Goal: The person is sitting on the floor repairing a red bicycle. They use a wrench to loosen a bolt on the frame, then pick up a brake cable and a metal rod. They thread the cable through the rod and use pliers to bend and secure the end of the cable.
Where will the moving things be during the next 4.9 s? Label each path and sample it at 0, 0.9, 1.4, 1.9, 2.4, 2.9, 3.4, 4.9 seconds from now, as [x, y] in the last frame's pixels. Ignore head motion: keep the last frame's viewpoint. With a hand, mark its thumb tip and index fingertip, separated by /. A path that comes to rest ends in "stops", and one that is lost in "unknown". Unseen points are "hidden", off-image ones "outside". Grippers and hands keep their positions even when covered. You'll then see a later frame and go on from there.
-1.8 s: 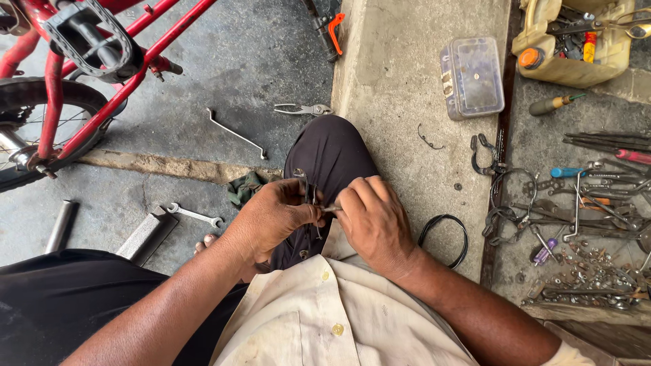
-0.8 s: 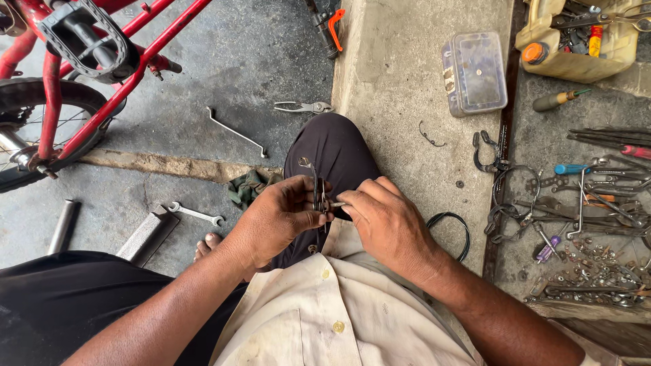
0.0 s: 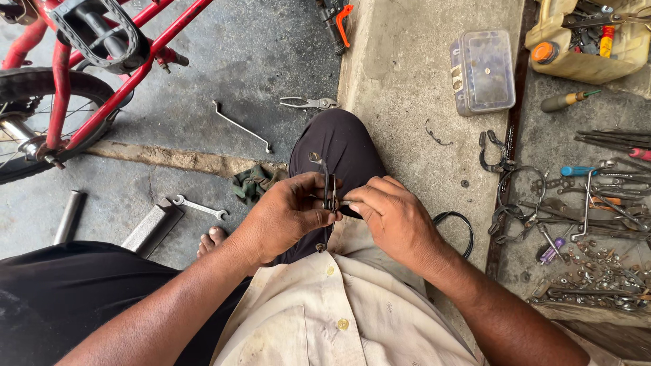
black bicycle brake caliper: [331, 199] [328, 202] [328, 200] [325, 192] [341, 210] [342, 181] [339, 170] [341, 194]
left hand: [333, 217]/[339, 193] [330, 221]/[336, 196] [333, 215]/[339, 191] [332, 206]/[337, 183] [330, 233]/[356, 217] [319, 179]/[348, 188] [324, 180]/[327, 189] [351, 225]/[333, 146]
right hand: [354, 205]/[352, 198] [352, 214]/[348, 199] [351, 206]/[348, 192] [347, 198]/[346, 188] [358, 206]/[346, 186] [377, 175]/[360, 169] [376, 171]/[359, 164] [362, 189]/[356, 168]

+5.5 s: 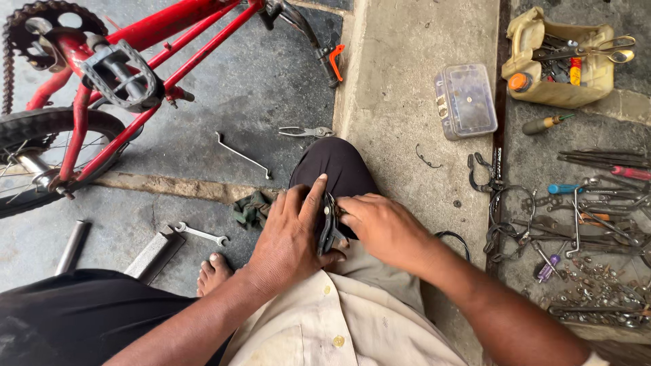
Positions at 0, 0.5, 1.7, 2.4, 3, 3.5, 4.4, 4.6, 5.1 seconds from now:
left hand: [340, 261]/[318, 171] [357, 267]/[321, 178] [332, 253]/[319, 166] [332, 266]/[321, 165] [338, 262]/[315, 172] [323, 266]/[329, 178] [315, 257]/[325, 170] [334, 258]/[311, 173] [323, 255]/[312, 159]
right hand: [344, 215]/[341, 202] [357, 200]/[347, 178] [342, 212]/[338, 201] [344, 214]/[342, 207] [353, 207]/[347, 196] [347, 218]/[345, 213] [344, 212]/[347, 210] [351, 204]/[344, 198] [342, 207]/[340, 196]

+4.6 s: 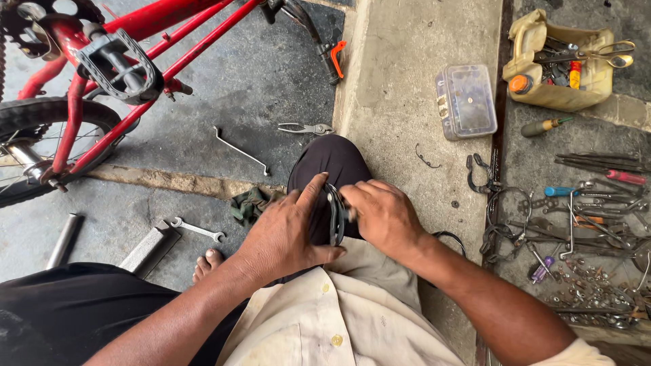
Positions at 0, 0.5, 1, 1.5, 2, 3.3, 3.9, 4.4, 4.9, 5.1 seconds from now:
black bicycle brake caliper: [336, 211] [332, 207] [316, 209] [237, 188] [202, 187] [233, 189] [247, 200] [263, 195] [262, 205] [261, 201]
metal pliers: [307, 128] [307, 128] [307, 128] [307, 128] [292, 119] [318, 220] [324, 233] [334, 241] [355, 214] [414, 178]
left hand: [336, 258]/[315, 172] [326, 255]/[316, 158] [326, 220]/[330, 210] [246, 187]/[248, 184] [218, 190]/[221, 184] [271, 223]/[247, 207] [281, 237]/[256, 219] [276, 214]/[278, 214] [275, 194]/[277, 209] [270, 193]/[279, 198]
right hand: [354, 204]/[348, 197] [345, 206]/[344, 195] [331, 219]/[332, 209] [321, 122]/[322, 113] [309, 127]/[306, 114] [338, 235]/[315, 214] [341, 246]/[321, 233] [341, 260]/[360, 275] [371, 234]/[372, 240] [410, 193]/[418, 194]

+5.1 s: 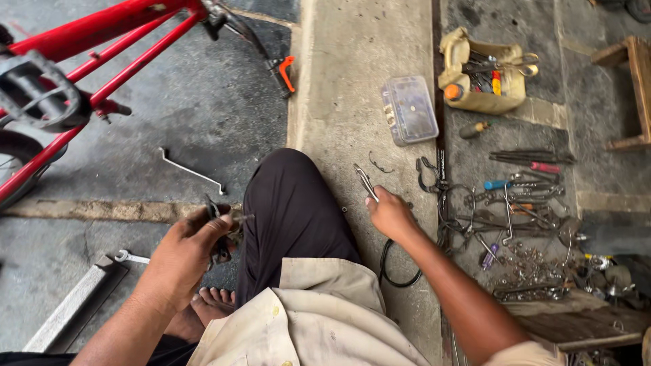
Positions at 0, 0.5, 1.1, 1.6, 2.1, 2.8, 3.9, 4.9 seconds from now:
black bicycle brake caliper: [217, 226] [231, 215] [237, 217] [266, 201] [250, 219] [210, 234] [293, 230] [278, 245]
metal pliers: [367, 184] [336, 197] stops
small metal nut: hidden hidden hidden hidden hidden hidden [336, 195] [287, 221]
left hand: [225, 218]/[235, 221] [222, 206]/[244, 195] [218, 210]/[253, 202] [234, 220]/[228, 193] [280, 259]/[239, 179] [226, 244]/[205, 220] [317, 274]/[283, 196] [301, 295]/[273, 199]
right hand: [365, 199]/[372, 199] [257, 269]/[271, 179] [248, 254]/[261, 177] [266, 254]/[248, 203] [257, 284]/[249, 203] [395, 248]/[397, 241] [341, 202]/[334, 187] [295, 230]/[286, 211]

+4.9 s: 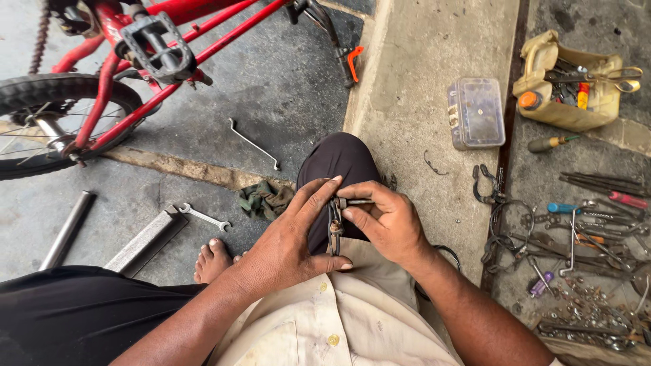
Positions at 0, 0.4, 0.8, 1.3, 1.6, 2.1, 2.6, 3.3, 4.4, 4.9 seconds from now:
black bicycle brake caliper: [335, 220] [332, 216] [333, 214] [314, 196] [300, 190] [287, 158] [307, 133] [362, 57] [422, 123] [410, 118]
small red bicycle: [140, 41] [140, 41] [140, 41] [140, 41] [140, 41] [140, 41] [140, 41] [140, 41] [118, 65] [99, 56]
small metal nut: [343, 203] [342, 205] [342, 200] [320, 178] [300, 165] hidden hidden hidden hidden hidden
left hand: [349, 272]/[336, 177] [354, 269]/[325, 167] [350, 266]/[322, 168] [345, 243]/[299, 153] [330, 224]/[298, 151] [303, 177]/[281, 128] [308, 146]/[298, 122] [283, 118]/[274, 102] [197, 57]/[187, 47] [203, 69]/[176, 19]
right hand: [349, 213]/[344, 194] [348, 214]/[345, 189] [351, 211]/[350, 179] [355, 196]/[353, 169] [349, 188]/[345, 165] [321, 209]/[340, 140] [325, 166]/[348, 110] [387, 64]/[382, 19] [441, 116]/[428, 117] [434, 133]/[453, 126]

